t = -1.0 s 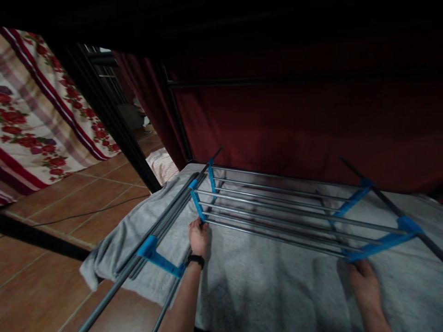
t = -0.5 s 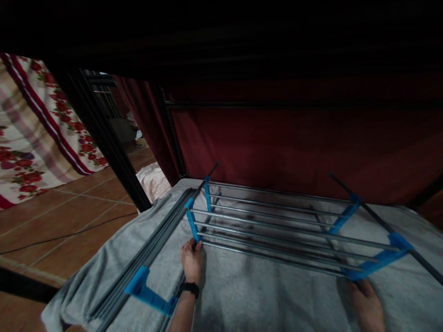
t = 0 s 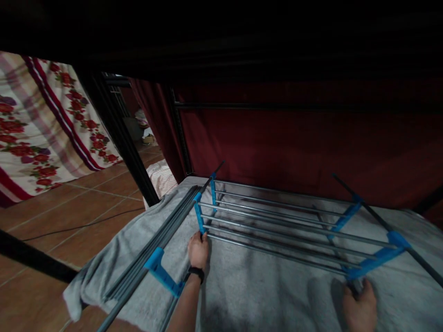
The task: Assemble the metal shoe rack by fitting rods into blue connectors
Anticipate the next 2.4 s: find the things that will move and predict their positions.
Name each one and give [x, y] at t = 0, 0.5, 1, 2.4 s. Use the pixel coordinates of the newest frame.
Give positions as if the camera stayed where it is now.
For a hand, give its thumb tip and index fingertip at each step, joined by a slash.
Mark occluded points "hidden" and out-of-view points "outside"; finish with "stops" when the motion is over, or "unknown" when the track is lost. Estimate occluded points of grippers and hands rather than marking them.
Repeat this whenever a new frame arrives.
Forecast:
metal shoe rack frame with blue connectors: [277, 232] [271, 229] [261, 227] [270, 229]

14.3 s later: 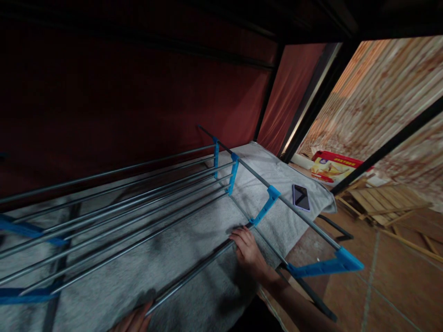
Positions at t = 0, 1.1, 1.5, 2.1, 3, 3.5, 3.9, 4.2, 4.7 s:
metal shoe rack frame with blue connectors: [156, 212] [155, 218] [153, 217] [160, 209] [168, 205] [153, 219] stops
right hand: [239, 248]/[229, 240] [256, 230]/[254, 225] [259, 235]/[256, 227] [258, 233]/[256, 232] [259, 235]/[253, 230] [260, 233]/[254, 226] unknown

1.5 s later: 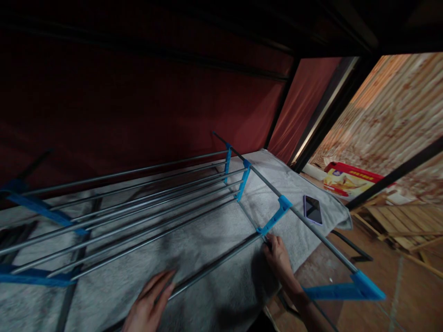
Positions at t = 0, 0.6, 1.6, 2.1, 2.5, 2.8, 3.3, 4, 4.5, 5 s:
metal shoe rack frame with blue connectors: [166, 216] [172, 209] [180, 205] [166, 218] [165, 219] [164, 220] [164, 220] [170, 216] stops
single gray metal rod: [197, 274] [197, 274] [197, 274] [197, 274] [201, 275] [203, 271] [206, 270] [210, 269] stops
left hand: [172, 285]/[176, 272] [233, 206]/[237, 196] [232, 202]/[239, 197] [231, 212]/[238, 200] [212, 274]/[209, 263] [207, 280]/[212, 276] outside outside outside outside

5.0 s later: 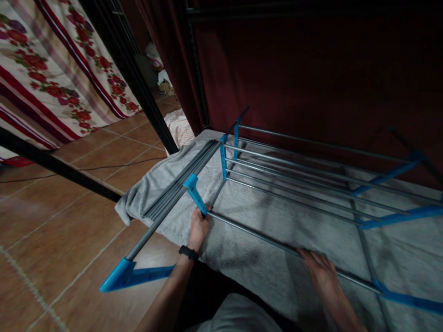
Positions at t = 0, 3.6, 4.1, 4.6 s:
single gray metal rod: [285, 247] [266, 235] [276, 239] [280, 238]
right hand: [314, 268]/[297, 253] [381, 292]/[379, 286] [372, 291]/[368, 290] [370, 289]/[366, 290]

